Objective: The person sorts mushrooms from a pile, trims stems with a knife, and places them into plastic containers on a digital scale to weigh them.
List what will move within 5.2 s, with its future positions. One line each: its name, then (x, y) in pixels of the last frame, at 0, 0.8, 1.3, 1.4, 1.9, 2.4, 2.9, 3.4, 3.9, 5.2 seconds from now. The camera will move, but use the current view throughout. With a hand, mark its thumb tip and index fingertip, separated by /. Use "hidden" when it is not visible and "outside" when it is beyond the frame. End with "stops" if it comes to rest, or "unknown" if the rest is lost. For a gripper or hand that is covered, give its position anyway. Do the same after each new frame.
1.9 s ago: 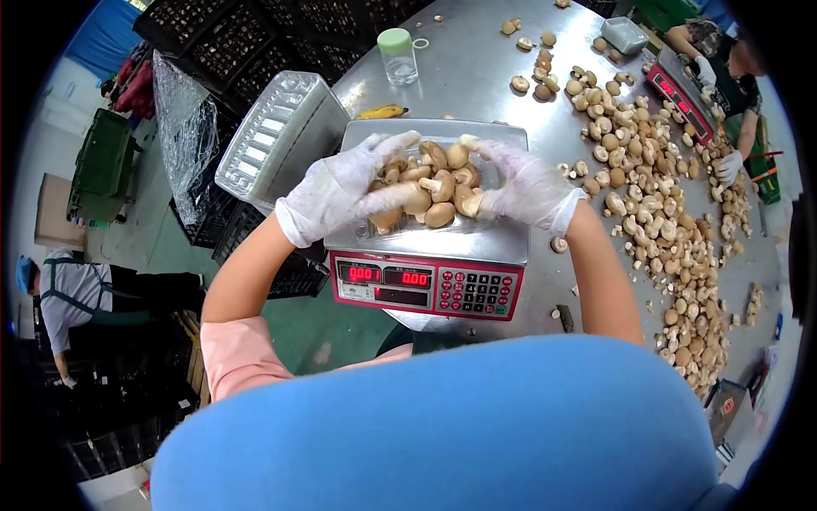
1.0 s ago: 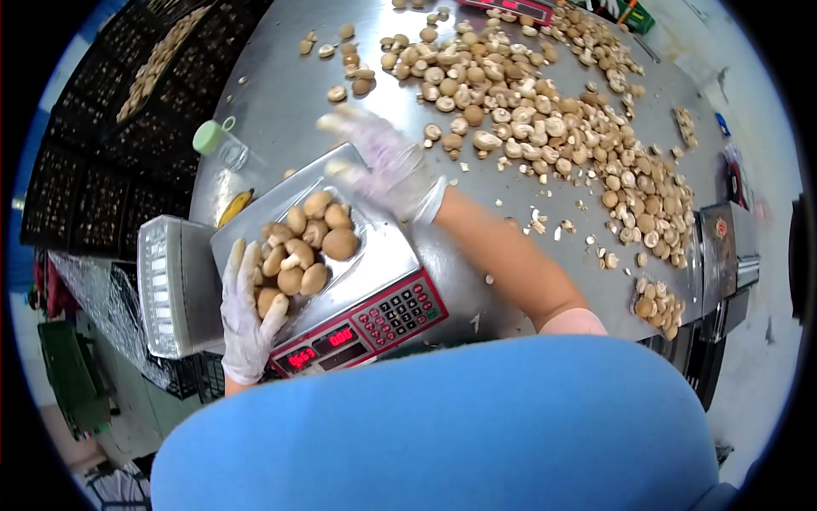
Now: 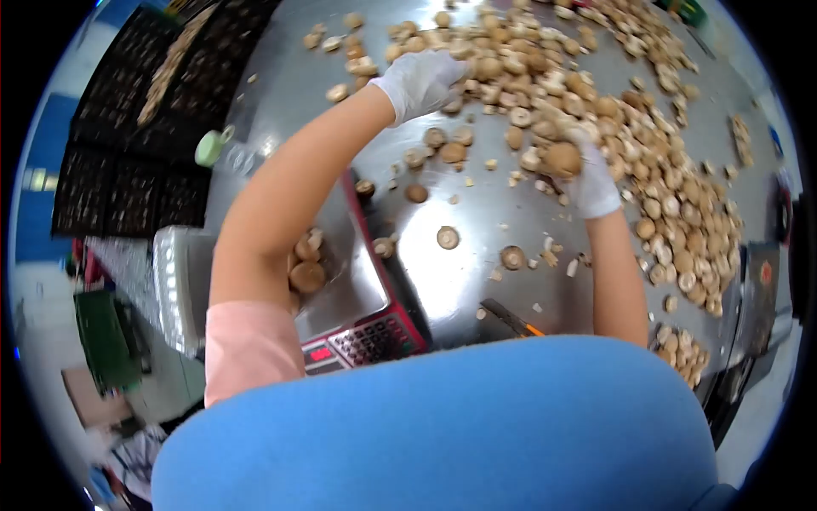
clear plastic tray: (306, 266) (306, 266) (306, 266) (306, 266) (306, 266) (306, 266) (325, 262) (616, 369) (680, 372) hidden
small handful of brown mushrooms: (557, 153) (272, 255) (277, 263) (277, 263) (286, 249) (292, 244) hidden hidden hidden hidden
brown mushroom: (462, 69) (223, 301) (187, 308) (185, 315) (206, 315) (206, 313) hidden hidden hidden hidden
left hand: (458, 87)/(471, 69) (235, 304)/(235, 284) (195, 305)/(196, 287) (191, 313)/(192, 294) (214, 318)/(215, 302) (214, 317)/(207, 293) (259, 314)/(245, 272) (574, 358)/(596, 310) (664, 359)/(681, 323) (169, 263)/(171, 265)
right hand: (567, 124)/(549, 110) (241, 259)/(252, 242) (269, 241)/(270, 221) (271, 237)/(271, 220) (279, 256)/(270, 234) (313, 203)/(330, 184) (408, 249)/(409, 233) (645, 402)/(644, 405) (690, 406)/(688, 410) (601, 316)/(595, 306)

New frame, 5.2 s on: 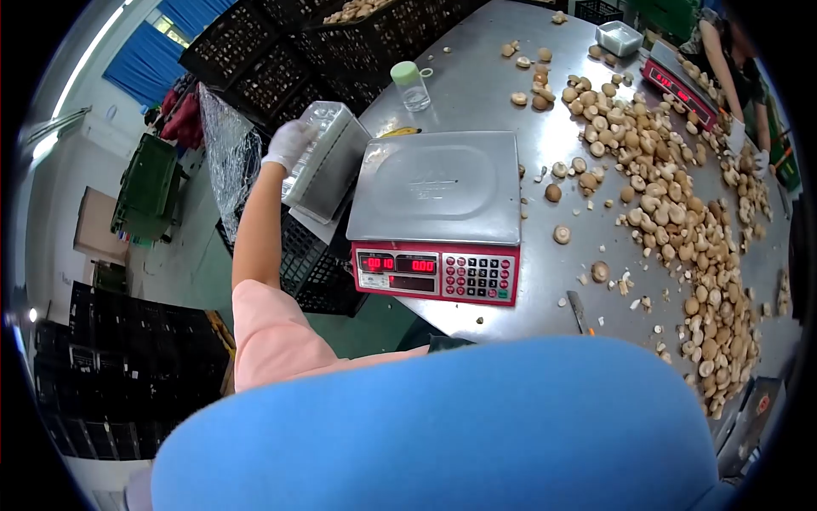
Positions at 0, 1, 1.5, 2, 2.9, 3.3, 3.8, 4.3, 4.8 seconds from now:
clear plastic tray: (310, 151) (332, 92) (432, 195) (439, 206) (434, 181) stops
large handful of brown mushrooms: hidden hidden hidden hidden hidden (664, 194) (663, 185) (663, 189) (595, 149)
left hand: (315, 128)/(311, 133) (337, 119)/(334, 118) (462, 168)/(484, 145) (510, 162)/(528, 145) (623, 261)/(620, 253) (650, 209)/(675, 173) (655, 184)/(672, 168) (665, 209)/(676, 175) (601, 159)/(606, 132)
right hand: (636, 362)/(635, 352) (635, 356)/(634, 350) (642, 168)/(636, 148) (625, 127)/(628, 126) (661, 365)/(696, 327) (672, 206)/(680, 177) (670, 208)/(676, 180) (666, 198)/(677, 174) (610, 150)/(602, 131)

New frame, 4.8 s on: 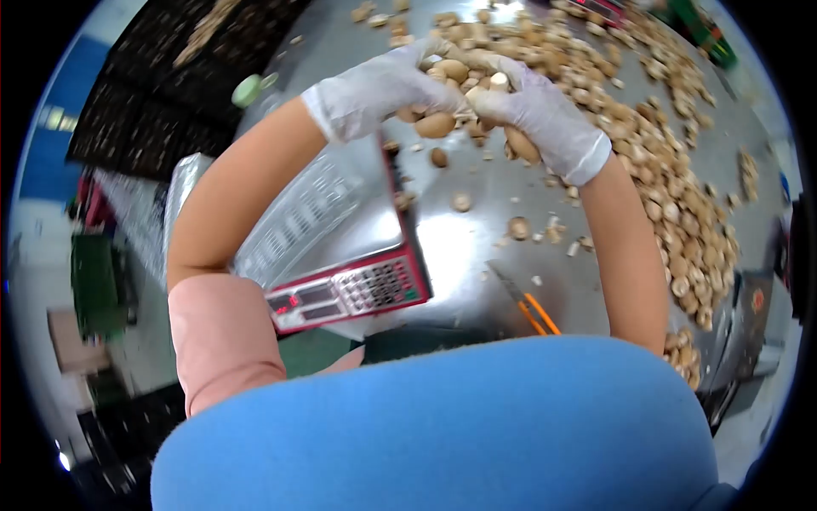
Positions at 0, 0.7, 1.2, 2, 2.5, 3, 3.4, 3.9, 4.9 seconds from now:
large handful of brown mushrooms: (462, 97) (274, 222) (297, 187) stops
handful of brown mushrooms: hidden hidden hidden (567, 136) (578, 144) (647, 170) (600, 155) (525, 197) (306, 162)
brown mushroom: hidden hidden hidden (562, 115) (565, 113) (579, 114) (574, 133) hidden hidden
left hand: (460, 116)/(466, 74) (268, 238)/(259, 199) (254, 209)/(236, 162) (539, 103)/(569, 95) (554, 104)/(580, 97) (598, 91)/(608, 99) (585, 102)/(586, 131) (516, 203)/(528, 158) (285, 240)/(261, 204)
right hand: (468, 102)/(458, 75) (285, 230)/(267, 188) (559, 148)/(578, 110) (557, 166)/(563, 137) (575, 154)/(577, 129) (675, 163)/(661, 147) (623, 140)/(603, 126) (538, 174)/(518, 144) (293, 166)/(298, 135)

